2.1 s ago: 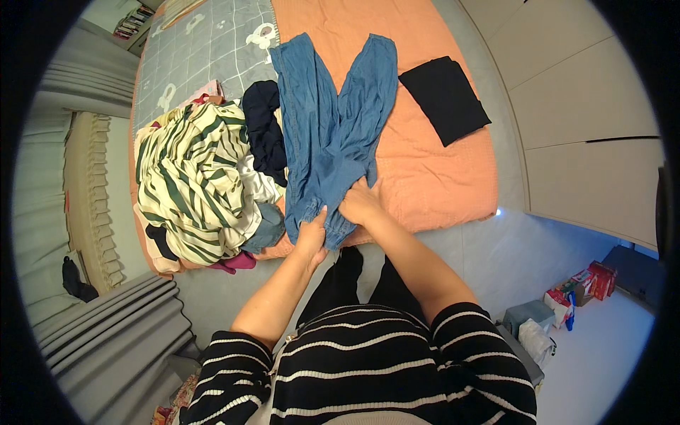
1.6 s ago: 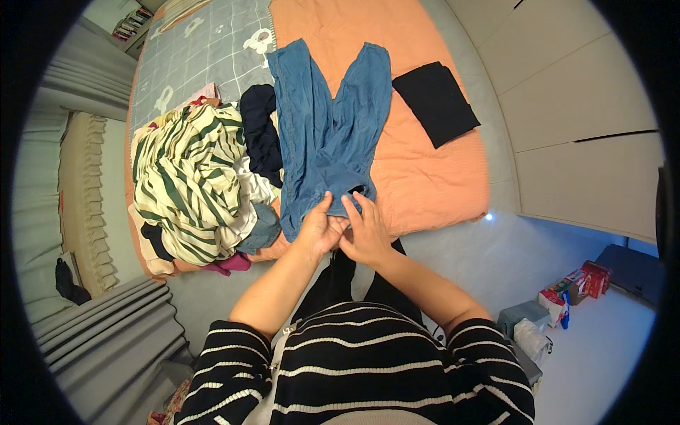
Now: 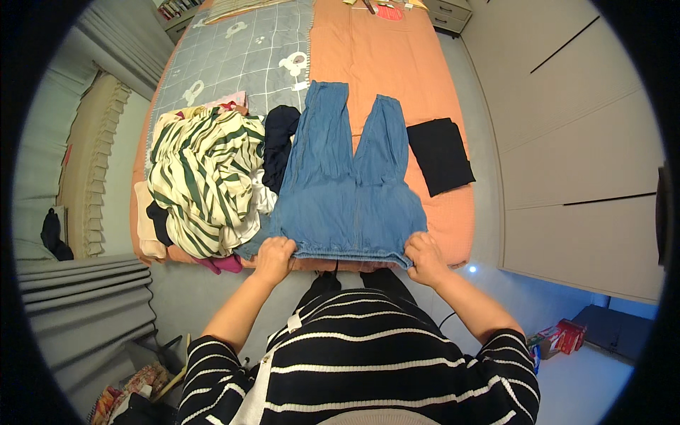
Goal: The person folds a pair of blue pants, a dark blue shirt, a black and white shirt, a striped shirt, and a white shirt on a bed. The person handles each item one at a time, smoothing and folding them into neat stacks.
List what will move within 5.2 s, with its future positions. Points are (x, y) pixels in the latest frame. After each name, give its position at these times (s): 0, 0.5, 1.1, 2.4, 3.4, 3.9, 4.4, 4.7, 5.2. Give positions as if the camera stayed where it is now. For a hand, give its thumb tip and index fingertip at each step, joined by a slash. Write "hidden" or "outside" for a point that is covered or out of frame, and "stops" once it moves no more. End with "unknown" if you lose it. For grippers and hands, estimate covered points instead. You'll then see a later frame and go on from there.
blue denim pants: (351, 186) (344, 197) (339, 171) (304, 178) (173, 171) (224, 207) (192, 208) (166, 174) (186, 144)
left hand: (289, 254)/(290, 247) (310, 195)/(297, 191) (332, 195)/(314, 165) (231, 217)/(258, 191) unknown
right hand: (409, 258)/(411, 252) (373, 280)/(358, 275) (351, 224)/(356, 205) (321, 215)/(311, 201) (356, 191)/(353, 178) (385, 219)/(386, 212) (334, 241)/(333, 224) (308, 260)/(312, 249) (359, 181)/(360, 180)

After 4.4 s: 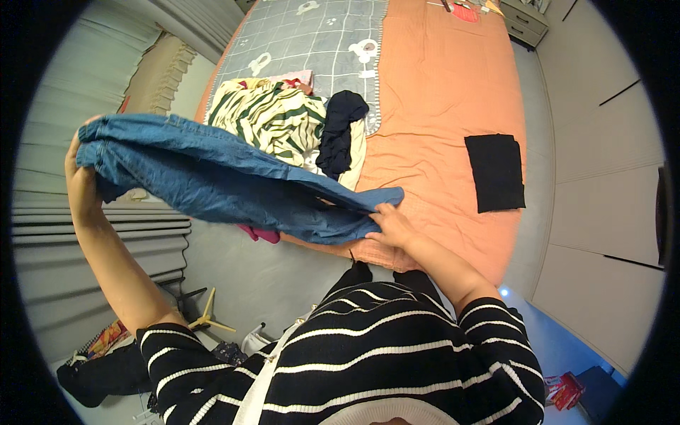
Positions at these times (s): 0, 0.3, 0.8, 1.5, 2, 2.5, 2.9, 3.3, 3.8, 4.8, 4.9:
blue denim pants: (234, 183) (211, 150) (232, 125) (313, 168) (290, 204) (327, 101) (404, 146) (408, 152) (405, 176) (395, 187) (394, 189)
left hand: (93, 146)/(103, 118) (77, 102)/(85, 70) (60, 90)/(66, 68) (130, 142)/(134, 125) (133, 162)/(137, 145) (183, 170)/(178, 155) (385, 241)/(392, 233) (372, 233)/(362, 240) (363, 267)/(362, 268) (339, 285)/(340, 282) (339, 284)/(340, 281)
right hand: (371, 234)/(374, 218) (342, 248)/(348, 238) (407, 182)/(408, 181) (478, 183)/(484, 180) (438, 235)/(435, 228) (485, 88)/(489, 87) (429, 172)/(436, 173) (415, 197)/(423, 202) (382, 166)/(377, 158) (382, 152)/(381, 135) (374, 179)/(370, 160)

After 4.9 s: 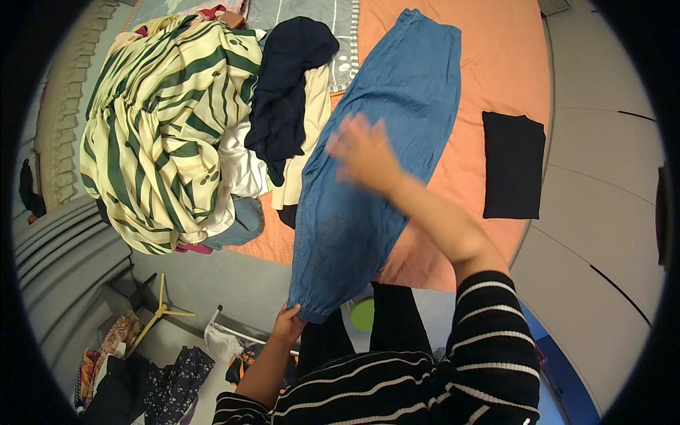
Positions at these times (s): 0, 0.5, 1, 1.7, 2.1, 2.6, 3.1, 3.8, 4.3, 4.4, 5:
blue denim pants: (372, 165) (375, 161) (375, 165) (374, 167) (382, 174) (388, 170) (378, 163) (384, 170) stops
left hand: (301, 304)/(302, 295) (301, 311)/(301, 302) (304, 309)/(306, 302) (300, 300)/(299, 294) (313, 285)/(320, 276) (327, 235)/(316, 225) (310, 227)/(305, 224) (349, 177)/(341, 172) (318, 207)/(307, 208) (313, 228)/(303, 228) (302, 231)/(296, 227)
right hand: (347, 165)/(342, 134) (385, 218)/(384, 192) (369, 285)/(354, 269) (346, 300)/(339, 283) (368, 322)/(356, 309) (406, 251)/(410, 225) (402, 244)/(405, 242) (406, 186)/(413, 186) (418, 231)/(419, 233) (403, 255)/(406, 258) (414, 257)/(414, 254)

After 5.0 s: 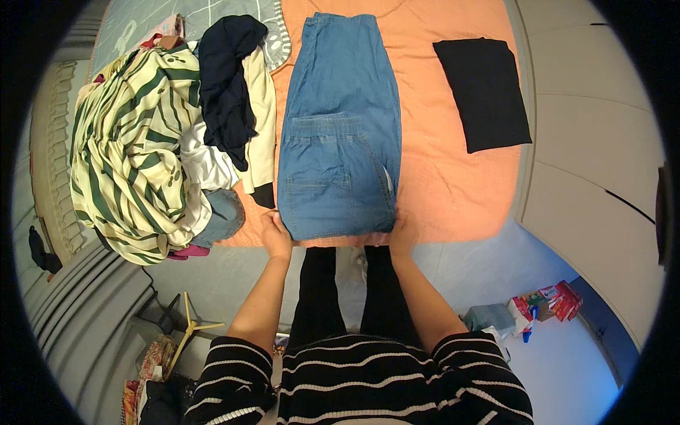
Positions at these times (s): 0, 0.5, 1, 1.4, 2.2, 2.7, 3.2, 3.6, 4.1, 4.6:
blue denim pants: (340, 130) (340, 128) (340, 128) (335, 122) (354, 160) (355, 157) (355, 159) (355, 159) (356, 154) (358, 151)
left hand: (279, 212)/(274, 210) (307, 181)/(295, 152) (311, 138)/(284, 116) (313, 115)/(309, 110) (328, 201)/(321, 197) (328, 144)/(317, 160) (330, 120)/(337, 106) (323, 144)/(333, 132) (326, 120)/(317, 108) (326, 110)/(320, 101)
right hand: (399, 212)/(399, 209) (378, 183)/(392, 157) (354, 134)/(370, 108) (354, 118)/(360, 111) (388, 202)/(393, 187) (394, 138)/(403, 144) (377, 130)/(375, 120) (392, 158)/(394, 152) (394, 119)/(398, 104) (393, 111)/(397, 106)

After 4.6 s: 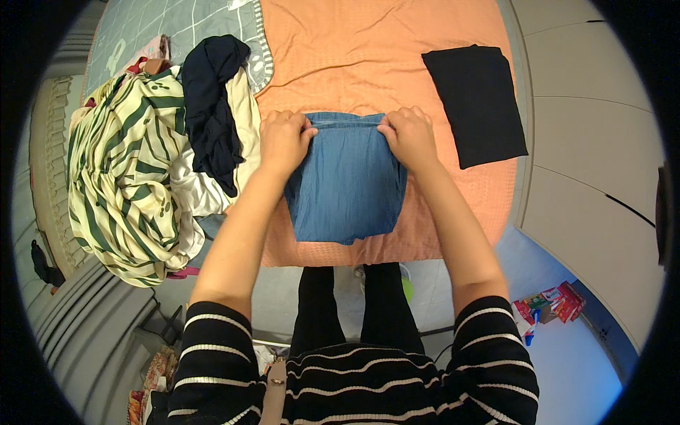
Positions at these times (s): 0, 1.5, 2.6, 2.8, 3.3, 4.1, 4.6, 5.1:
blue denim pants: (345, 175) (344, 176) (357, 174) (355, 174) (348, 185) (386, 167) (382, 86) (374, 153)
left hand: (311, 134)/(305, 125) (276, 129)/(277, 128) (302, 186)/(294, 186) (307, 197)/(297, 196) (309, 223)/(310, 218) (316, 213)/(311, 191) (241, 244)/(245, 232) (264, 208)/(236, 194)
right hand: (381, 132)/(384, 126) (425, 129)/(420, 135) (437, 168)/(426, 180) (429, 178)/(422, 188) (390, 177)/(409, 167) (496, 197)/(498, 179) (562, 133)/(554, 122) (495, 125)/(491, 143)

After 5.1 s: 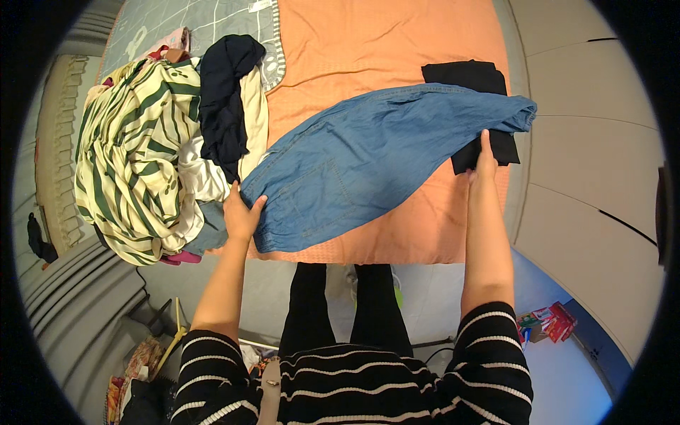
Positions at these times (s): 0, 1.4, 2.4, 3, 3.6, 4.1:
blue denim pants: (372, 154) (373, 172) (387, 160) (366, 167) (382, 175) (388, 175)
left hand: (263, 200)/(238, 183) (247, 215)/(234, 217) (243, 229)/(233, 237) (244, 240)/(239, 237) (254, 253)/(253, 249) (257, 253)/(251, 247)
right hand: (488, 134)/(484, 153) (436, 101)/(447, 86) (512, 105)/(528, 110) (524, 108)/(518, 112) (505, 121)/(516, 110) (506, 111)/(517, 104)

